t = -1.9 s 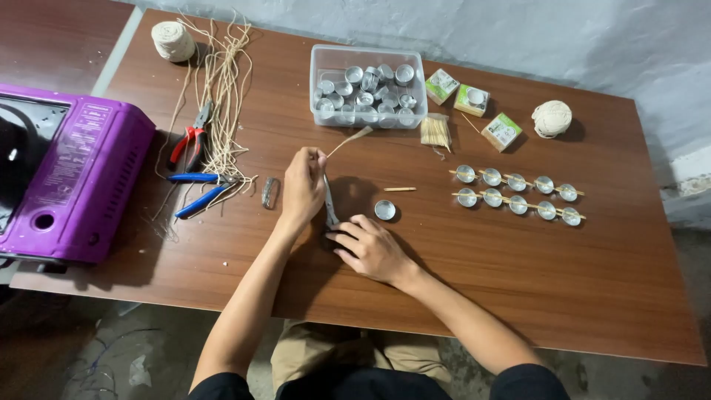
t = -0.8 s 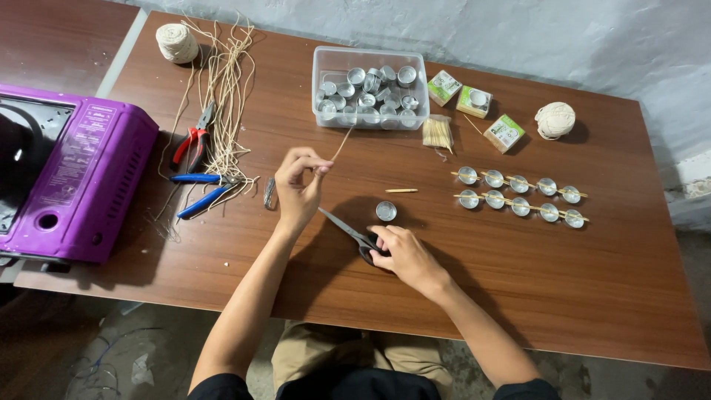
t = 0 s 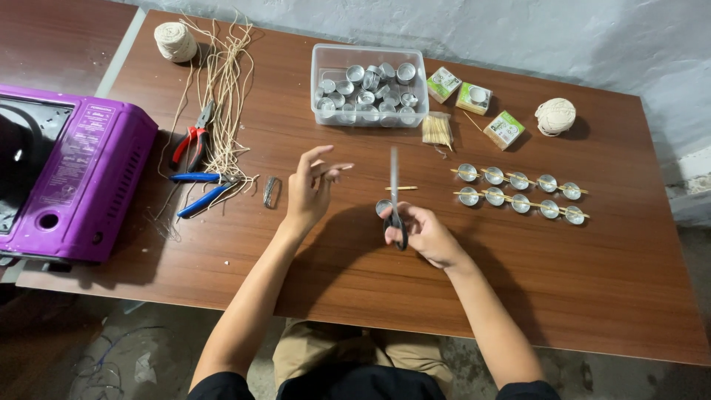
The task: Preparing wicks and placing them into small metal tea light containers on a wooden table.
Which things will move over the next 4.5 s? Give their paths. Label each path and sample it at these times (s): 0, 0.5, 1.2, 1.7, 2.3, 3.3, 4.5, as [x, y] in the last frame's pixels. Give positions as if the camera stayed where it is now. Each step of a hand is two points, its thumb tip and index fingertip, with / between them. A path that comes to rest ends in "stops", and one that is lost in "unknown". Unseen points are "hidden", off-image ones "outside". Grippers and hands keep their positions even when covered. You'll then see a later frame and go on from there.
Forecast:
black-handled scissors: [396, 209] [410, 196] [424, 194] [417, 192] [384, 219] [381, 218] [409, 201]
length of waxed wick string: hidden hidden [363, 193] [350, 202] [341, 199] [335, 196] [365, 151]
short wick piece: hidden hidden hidden hidden hidden [381, 192] [370, 203]
left hand: [337, 165]/[331, 145] [372, 204]/[369, 182] [379, 232]/[380, 223] [390, 204]/[386, 194] [374, 191]/[368, 186] [376, 193]/[373, 188] [342, 175]/[345, 164]
right hand: [383, 235]/[381, 214] [387, 208]/[390, 196] [401, 198]/[404, 191] [395, 197]/[399, 191] [370, 234]/[369, 221] [370, 230]/[373, 229] [394, 228]/[391, 204]

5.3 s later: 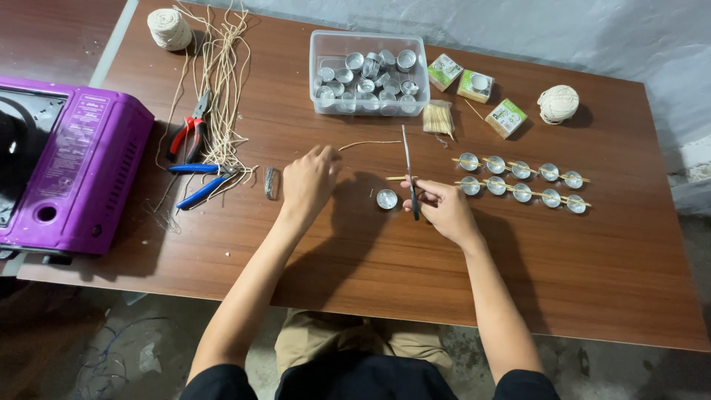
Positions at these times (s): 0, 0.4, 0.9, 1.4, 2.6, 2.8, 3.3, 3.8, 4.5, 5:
black-handled scissors: [411, 180] [378, 200] [298, 218] [284, 218] stops
short wick piece: [371, 193] [371, 193] [371, 193] [371, 193] hidden hidden [402, 167] [398, 187] [396, 195] hidden
pair of wooden toothpicks: [401, 178] [401, 178] [403, 179] [402, 181] [355, 151] [359, 153] [388, 176] [395, 190] [395, 196] [391, 192]
left hand: [339, 167]/[335, 161] [390, 228]/[378, 200] [304, 244]/[285, 225] [304, 240]/[276, 214] [353, 152]/[356, 142] [359, 154]/[360, 146] [390, 183]/[389, 180] [394, 199]/[394, 193] [395, 201]/[396, 196] [390, 195]/[389, 185]
right hand: [400, 204]/[400, 180] [380, 230]/[375, 206] [414, 185]/[410, 176] [406, 185]/[407, 182] [367, 193]/[365, 184] [369, 189]/[378, 186] [404, 171]/[404, 157] [404, 190]/[403, 174] [401, 193]/[400, 190] [393, 195]/[392, 191]

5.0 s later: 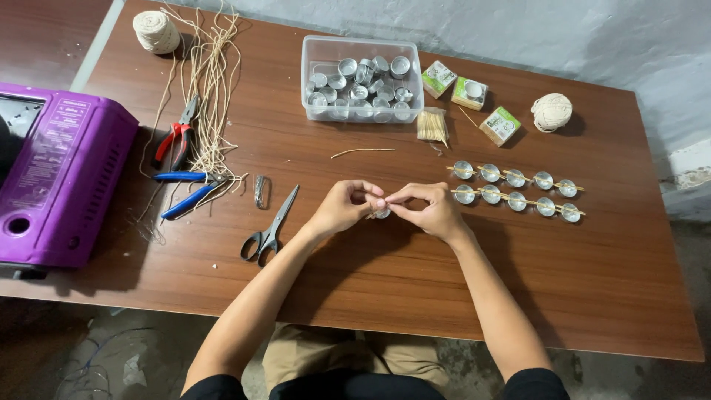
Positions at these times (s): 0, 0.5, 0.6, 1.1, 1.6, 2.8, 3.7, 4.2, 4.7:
right hand: [387, 206]/[386, 202] [391, 195]/[390, 188] [390, 196]/[389, 188] [392, 197]/[389, 191] [391, 197]/[388, 185] [388, 197]/[384, 194] [388, 199]/[386, 196] [386, 196]/[382, 194] [384, 195]/[381, 194]

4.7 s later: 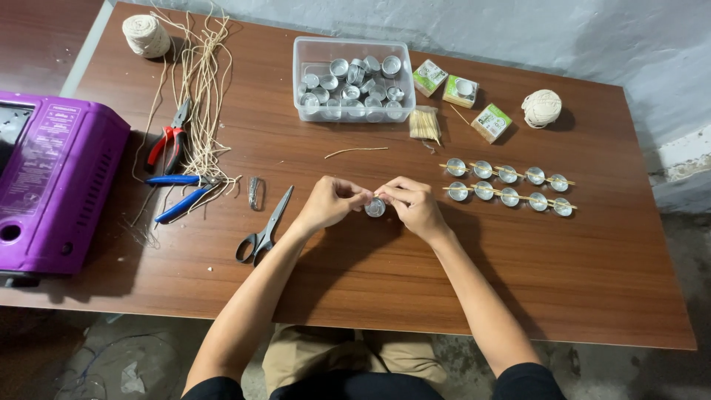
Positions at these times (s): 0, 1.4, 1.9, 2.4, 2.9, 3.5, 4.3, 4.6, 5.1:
pair of wooden toothpicks: [375, 198] [374, 206] [374, 206] [374, 207] [374, 207] [376, 206] [503, 231] [556, 237] [567, 231]
metal tea light cup: [374, 208] [374, 208] [374, 208] [374, 208] [374, 208] [376, 208] [502, 232] [556, 239] [566, 232]
left hand: [368, 198]/[371, 195] [360, 208]/[361, 202] [363, 209]/[360, 201] [360, 206]/[359, 200] [358, 205]/[356, 199] [364, 200]/[354, 204] [364, 201]/[354, 200] stops
right hand: [378, 193]/[374, 192] [387, 208]/[382, 207] [386, 209]/[381, 206] [386, 209]/[381, 205] [386, 213]/[383, 200] [378, 223]/[381, 200] [500, 248]/[507, 224] [552, 254]/[560, 234] [561, 249]/[569, 226]

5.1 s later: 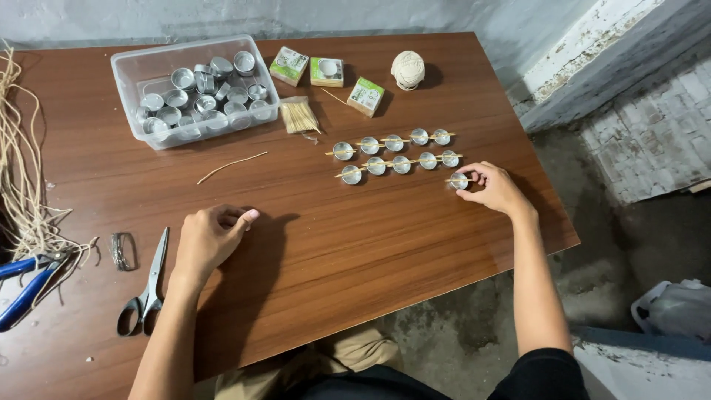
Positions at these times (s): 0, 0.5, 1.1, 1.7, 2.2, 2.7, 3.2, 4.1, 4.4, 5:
wooden toothpick: hidden hidden hidden hidden hidden [316, 122] [273, 202] [266, 205] stops
left hand: [254, 215]/[245, 216] [252, 218]/[245, 216] [237, 207]/[224, 212] [239, 211]/[227, 212] [239, 212]/[226, 214] [240, 212]/[227, 214] [258, 208]/[257, 202] [256, 211]/[247, 206] stops
right hand: [459, 198]/[460, 174] [460, 196]/[461, 171] [441, 162]/[438, 144] [319, 136]/[325, 131] [319, 132]/[323, 130] [323, 133]/[325, 131] [291, 203]/[289, 198] [316, 130]/[319, 128] [316, 130]/[318, 131] [326, 137]/[331, 137]

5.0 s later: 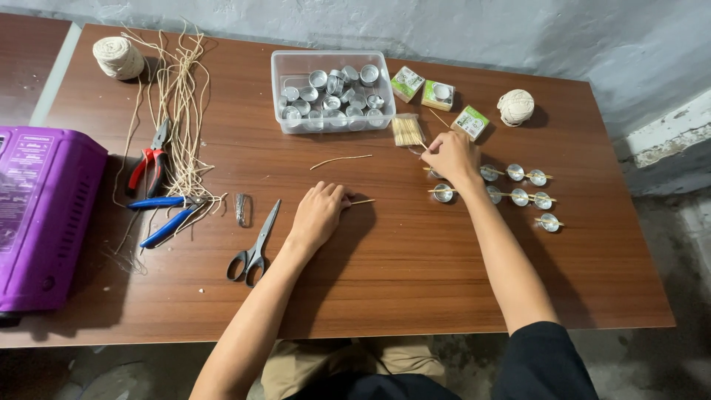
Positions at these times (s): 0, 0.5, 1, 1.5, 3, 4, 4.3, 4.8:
black-handled scissors: [256, 248] [256, 248] [256, 248] [256, 248] [267, 235] [293, 212] [358, 202] [376, 199]
wooden toothpick: [423, 146] [401, 198] [361, 210] [361, 209] [360, 210] [359, 212] hidden hidden
left hand: [351, 205]/[340, 201] [348, 204]/[341, 198] [356, 220]/[351, 200] [353, 213]/[346, 202] [279, 232]/[265, 226] [298, 213]/[287, 216] [361, 200]/[361, 194] [379, 194]/[384, 187]
right hand: [427, 154]/[430, 155] [418, 206]/[418, 204] [375, 215]/[377, 207] [371, 210]/[369, 206] [370, 210]/[368, 205] [357, 229]/[353, 223] [362, 227]/[360, 212] [376, 221]/[365, 207]

